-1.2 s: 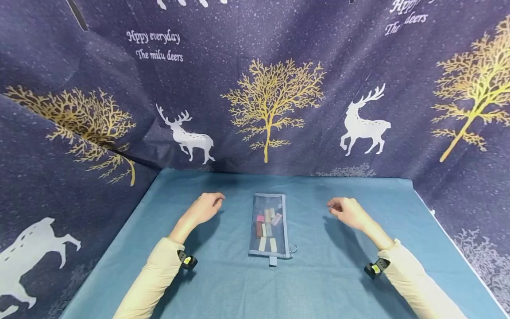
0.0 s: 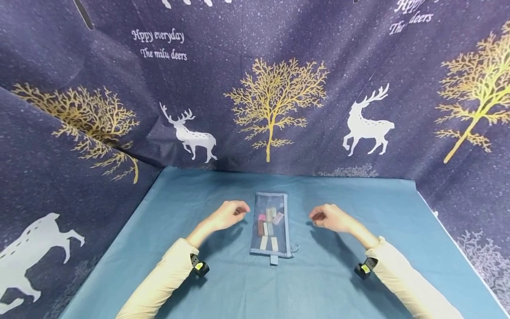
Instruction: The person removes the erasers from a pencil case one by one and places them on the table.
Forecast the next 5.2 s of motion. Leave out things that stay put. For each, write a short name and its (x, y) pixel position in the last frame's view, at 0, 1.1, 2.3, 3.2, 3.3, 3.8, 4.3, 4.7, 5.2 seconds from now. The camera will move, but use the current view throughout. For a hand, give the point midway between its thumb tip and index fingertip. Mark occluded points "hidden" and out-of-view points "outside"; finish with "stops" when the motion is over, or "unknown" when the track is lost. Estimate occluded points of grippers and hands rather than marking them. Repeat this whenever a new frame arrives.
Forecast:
left hand: (246, 214) (267, 227) (285, 254) (280, 257) (280, 256) stops
right hand: (312, 221) (299, 240) (294, 250) (294, 247) (294, 246) (293, 242) (291, 232) (291, 221) (289, 205)

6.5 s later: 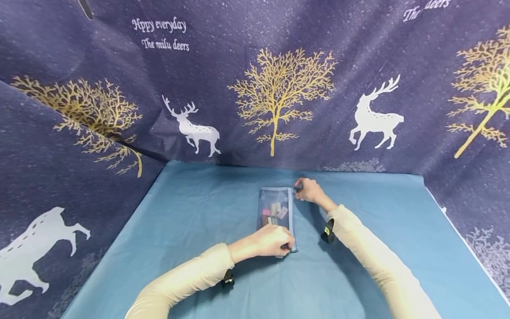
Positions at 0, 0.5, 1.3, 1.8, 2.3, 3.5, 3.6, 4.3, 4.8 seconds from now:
left hand: (288, 252) (293, 249) (299, 228) (296, 226) (290, 219) (277, 200) (278, 200) stops
right hand: (295, 193) (295, 205) (296, 216) (294, 215) (291, 226) (290, 221) (289, 221) (285, 215) (283, 214)

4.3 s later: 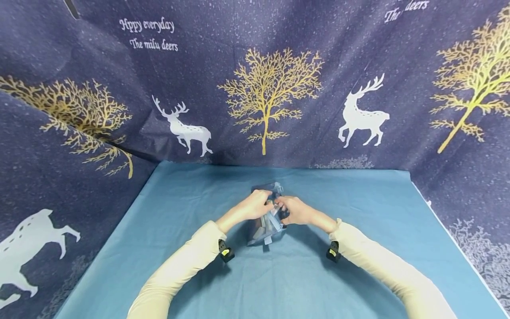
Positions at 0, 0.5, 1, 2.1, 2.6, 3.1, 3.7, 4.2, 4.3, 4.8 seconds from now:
pale pink and white eraser: hidden hidden (278, 215) (279, 214) (281, 213) (283, 212) (285, 211) (289, 210) (290, 210) (294, 209)
right hand: (277, 213) (274, 212) (279, 218) (281, 216) (283, 215) (286, 214) (288, 213) (292, 213) (292, 213) (296, 211)

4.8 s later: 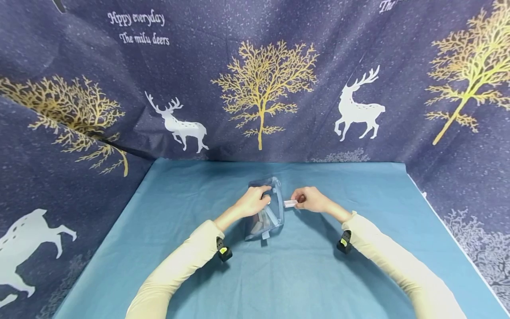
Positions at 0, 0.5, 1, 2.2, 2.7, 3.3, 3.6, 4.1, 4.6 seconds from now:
right hand: (293, 205) (299, 203) (302, 203) (301, 204) (297, 196) (290, 193) (287, 197) (279, 202) (274, 205)

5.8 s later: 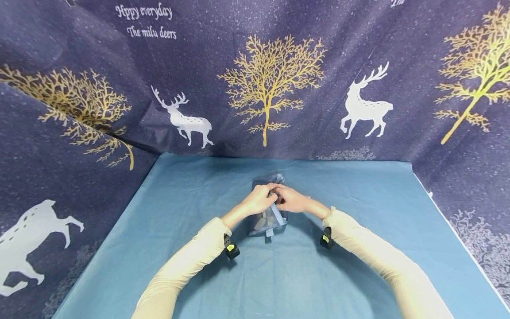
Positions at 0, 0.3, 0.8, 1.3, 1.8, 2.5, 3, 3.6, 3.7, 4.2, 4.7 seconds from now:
right hand: (271, 199) (272, 202) (274, 205) (275, 206) (277, 207) (278, 205) (281, 205) (283, 204) (283, 204) (287, 202) (290, 203)

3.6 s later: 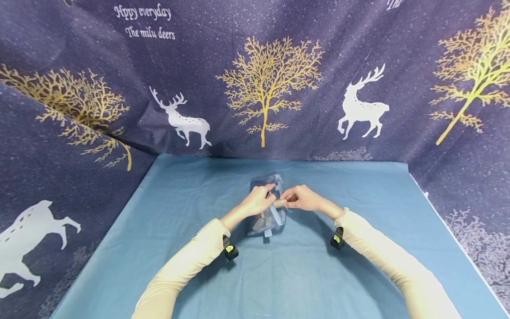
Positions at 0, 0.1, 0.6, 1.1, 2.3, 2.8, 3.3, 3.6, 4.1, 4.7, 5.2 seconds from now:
tan eraser: (280, 203) (281, 203) (283, 202) (285, 203) (293, 204) (295, 205) (297, 206) (300, 206) (302, 206) (304, 208) (308, 207)
right hand: (281, 204) (282, 204) (285, 202) (288, 203) (295, 205) (298, 206) (300, 207) (302, 207) (305, 208) (307, 209) (311, 209)

